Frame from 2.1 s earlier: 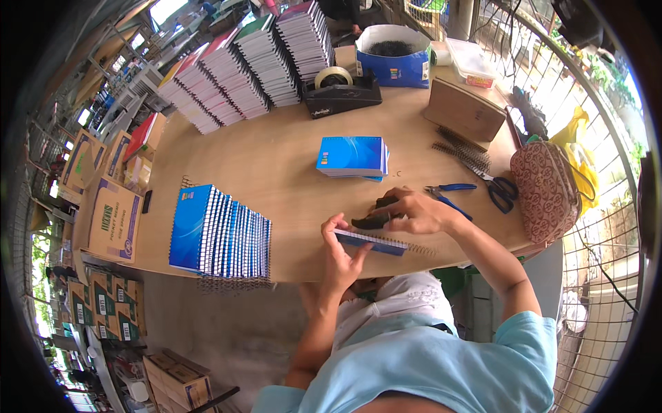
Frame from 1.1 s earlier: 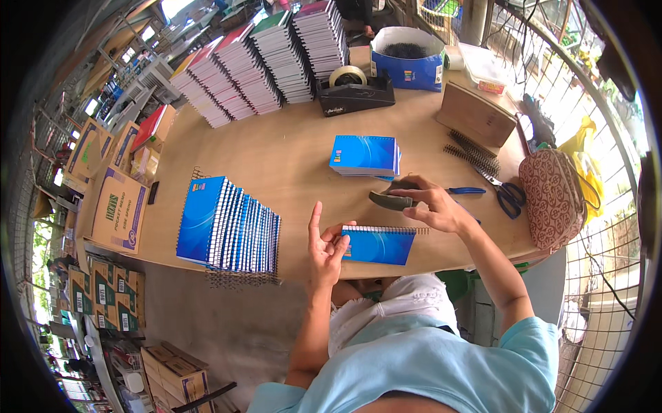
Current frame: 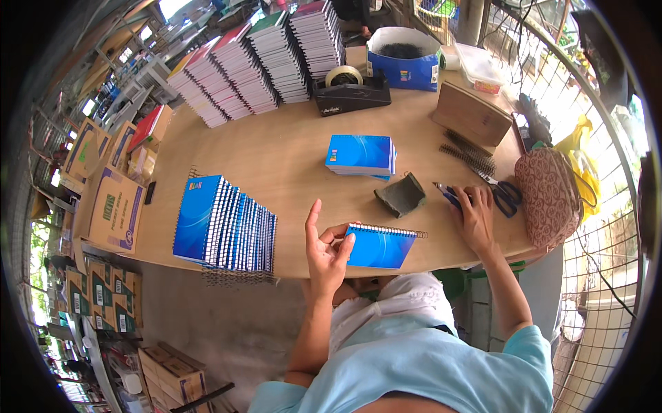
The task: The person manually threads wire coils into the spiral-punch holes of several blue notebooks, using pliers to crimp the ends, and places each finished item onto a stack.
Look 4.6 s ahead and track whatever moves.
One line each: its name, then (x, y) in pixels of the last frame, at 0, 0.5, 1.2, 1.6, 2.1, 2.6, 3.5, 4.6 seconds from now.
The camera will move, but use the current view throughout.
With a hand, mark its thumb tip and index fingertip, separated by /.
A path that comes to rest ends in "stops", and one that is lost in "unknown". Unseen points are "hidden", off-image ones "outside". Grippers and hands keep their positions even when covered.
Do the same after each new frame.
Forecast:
blue spiral notebook: (380, 248) (371, 255) (375, 246) (181, 213) (191, 216) stops
blue spiral notebook: (359, 151) (359, 151) (359, 151) (359, 151) (359, 151) (350, 152) (371, 226) (370, 227)
blue-handled pliers: (449, 194) (383, 203) (359, 226) (449, 195) (479, 198) stops
wire spiral coil: hidden hidden hidden hidden hidden hidden (424, 201) (404, 217)
left hand: (353, 236)/(317, 202) (347, 239)/(312, 205) (342, 241)/(313, 210) (157, 242)/(140, 225) (183, 259)/(157, 248) (338, 141)/(326, 137) (359, 225)/(355, 218) (359, 223)/(356, 218)
right hand: (450, 211)/(455, 186) (390, 219)/(367, 208) (401, 227)/(390, 204) (458, 193)/(459, 176) (440, 215)/(450, 185) (434, 186)/(437, 159) (418, 208)/(409, 198) (399, 227)/(402, 212)

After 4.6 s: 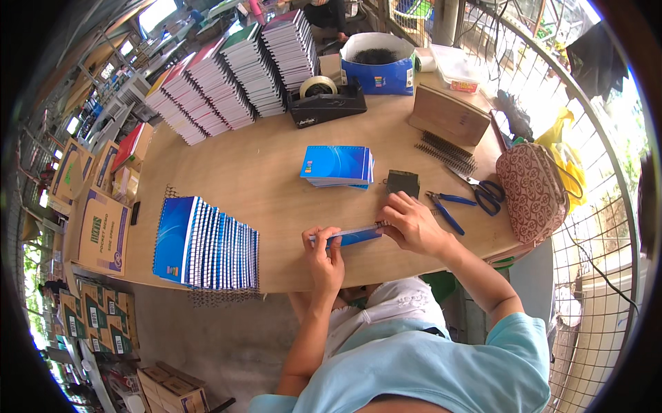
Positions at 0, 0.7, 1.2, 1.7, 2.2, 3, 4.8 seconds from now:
blue spiral notebook: (352, 237) (356, 238) (358, 240) (360, 242) (359, 240) (363, 247) (142, 272)
dark curved rubber pad: (402, 186) (401, 205) (399, 223) (380, 230) (363, 224) (352, 219) (354, 224)
blue-handled pliers: (446, 204) (446, 204) (446, 204) (446, 204) (446, 204) (446, 204) (424, 186)
wire spiral coil: (385, 225) (416, 246) (420, 245) (409, 250) (383, 242) (370, 237) (152, 250)
left hand: (341, 234)/(337, 229) (360, 237)/(334, 229) (370, 241)/(338, 227) (372, 243)/(338, 228) (368, 242)/(335, 225) (334, 238)/(309, 211) (129, 201)/(139, 199)
right hand: (381, 235)/(382, 220) (400, 206)/(400, 215) (389, 221)/(386, 220) (377, 227)/(374, 225) (362, 222)/(367, 217) (349, 225)/(352, 218) (431, 191)/(431, 171)

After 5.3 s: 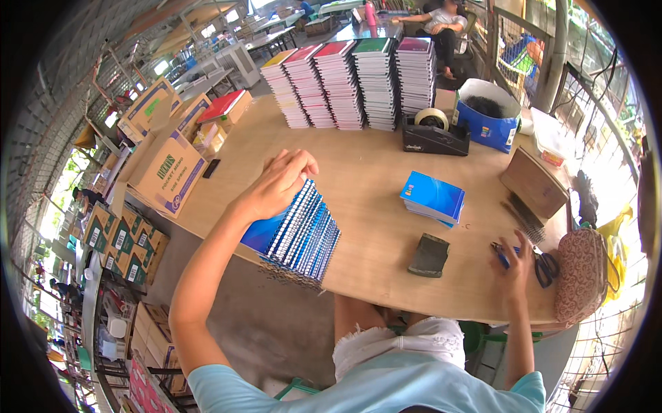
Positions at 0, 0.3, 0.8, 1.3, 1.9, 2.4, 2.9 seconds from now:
blue spiral notebook: (267, 222) (277, 206) stops
blue spiral notebook: (432, 194) (432, 194) (426, 192) (407, 260) (411, 264) (412, 265) (408, 270)
dark curved rubber pad: (428, 255) (432, 253) (481, 245) (481, 245) (481, 245) (481, 245) (469, 250)
wire spiral coil: hidden hidden (523, 212) (498, 250) (457, 264) (447, 263) (461, 293)
left hand: (305, 174)/(309, 170) (409, 240)/(408, 205) (411, 176)/(403, 167) (393, 258)/(394, 248) (400, 257)/(399, 252) (404, 258)/(400, 254) (408, 268)/(398, 257)
right hand: (491, 262)/(500, 241) (427, 278)/(430, 257) (509, 217)/(515, 212) (492, 246)/(488, 233) (448, 269)/(445, 262) (442, 270)/(448, 263) (457, 262)/(458, 243)

